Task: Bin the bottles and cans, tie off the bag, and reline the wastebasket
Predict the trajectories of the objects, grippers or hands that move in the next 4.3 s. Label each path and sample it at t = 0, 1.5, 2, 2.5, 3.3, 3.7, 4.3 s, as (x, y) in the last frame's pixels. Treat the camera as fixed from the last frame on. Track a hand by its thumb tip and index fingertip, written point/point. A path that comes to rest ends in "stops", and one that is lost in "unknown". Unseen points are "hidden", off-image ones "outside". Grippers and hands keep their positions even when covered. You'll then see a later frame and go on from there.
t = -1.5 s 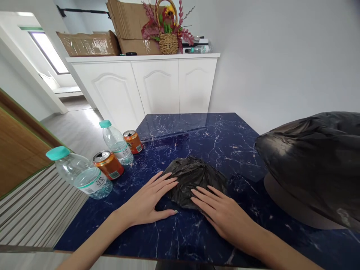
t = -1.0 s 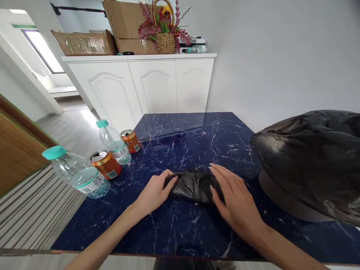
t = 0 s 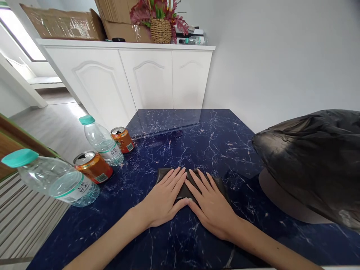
folded spare black trash bag: (190, 184) (254, 142) (251, 141) (249, 140) (341, 178) stops
mauve plastic wastebasket: (297, 197) (297, 197) (297, 197) (297, 197) (297, 197) (294, 192) (190, 168)
black bin liner bag: (314, 161) (314, 161) (314, 161) (314, 161) (314, 161) (347, 168) (190, 149)
left hand: (188, 203)/(191, 173) (229, 169)/(219, 154) unknown
right hand: (188, 201)/(183, 178) (253, 224)/(245, 197) (253, 218)/(244, 195) (253, 217)/(244, 194) outside outside (223, 145)/(209, 122)

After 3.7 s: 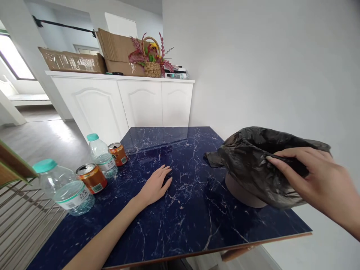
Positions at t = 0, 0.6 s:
mauve plastic wastebasket: (251, 187) (178, 177)
black bin liner bag: (267, 164) (177, 159)
left hand: (172, 179)/(173, 171) (147, 163)/(153, 160)
right hand: (275, 165)/(274, 158) (188, 150)/(182, 138)

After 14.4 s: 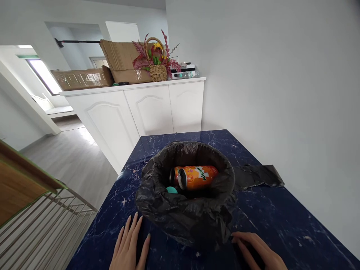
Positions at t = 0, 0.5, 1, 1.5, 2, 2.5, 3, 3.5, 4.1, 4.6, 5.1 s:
black bin liner bag: (187, 199) (187, 199) (187, 199) (187, 199) (190, 195) (194, 156) (192, 147) (191, 141) (191, 138) (191, 133) (187, 137)
left hand: (146, 240)/(141, 216) (146, 241)/(142, 216) (147, 240)/(145, 218) (132, 179)/(146, 180) (132, 153)/(129, 153) (135, 104)/(127, 103) (145, 96)/(139, 91) (150, 93)/(149, 93) (157, 85)/(160, 88) (162, 92)/(156, 93) (179, 93)/(170, 95)

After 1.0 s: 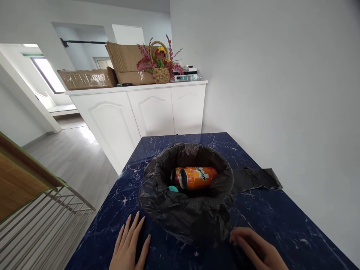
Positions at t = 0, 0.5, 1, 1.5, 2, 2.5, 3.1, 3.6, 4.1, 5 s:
mauve plastic wastebasket: (188, 212) (188, 212) (188, 212) (188, 212) (188, 212) (188, 212) (188, 212) (188, 212) (188, 212) (197, 185)
black bin liner bag: (187, 198) (187, 198) (192, 193) (196, 156) (194, 148) (193, 143) (193, 140) (192, 135) (189, 139) (197, 128)
left hand: (147, 239)/(145, 217) (135, 177)/(149, 179) (137, 152)/(135, 152) (143, 106)/(136, 106) (151, 98)/(145, 94) (155, 96)/(153, 95) (162, 88)/(164, 91) (166, 95)/(160, 96) (182, 97)/(174, 99) (184, 161)/(175, 149)
right hand: (237, 237)/(229, 237) (234, 175)/(231, 175) (244, 158)/(248, 165) (247, 107)/(255, 111) (238, 109)/(246, 107) (234, 107)/(230, 109) (231, 106)/(225, 111) (226, 94)/(220, 98) (178, 138)/(183, 134) (201, 97)/(201, 98)

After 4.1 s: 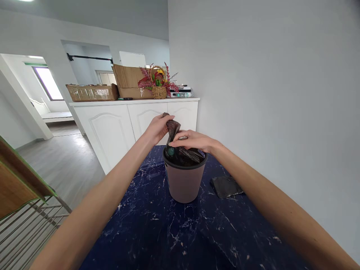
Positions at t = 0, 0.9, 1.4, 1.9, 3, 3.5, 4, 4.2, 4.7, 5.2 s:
mauve plastic wastebasket: (184, 178) (184, 181) (176, 183) stops
black bin liner bag: (180, 149) (187, 140) (167, 158) (82, 232) (134, 263) (144, 262) (141, 265) (139, 266) (138, 264) (141, 265)
left hand: (176, 116)/(170, 117) (176, 166)/(169, 156) (128, 121)/(123, 115) (94, 118)/(87, 115) (58, 218)/(47, 226) (63, 252)/(43, 268) (71, 251)/outside (67, 251)/outside (90, 248)/outside outside/(122, 250)
right hand: (171, 148)/(175, 145) (191, 116)/(190, 117) unknown

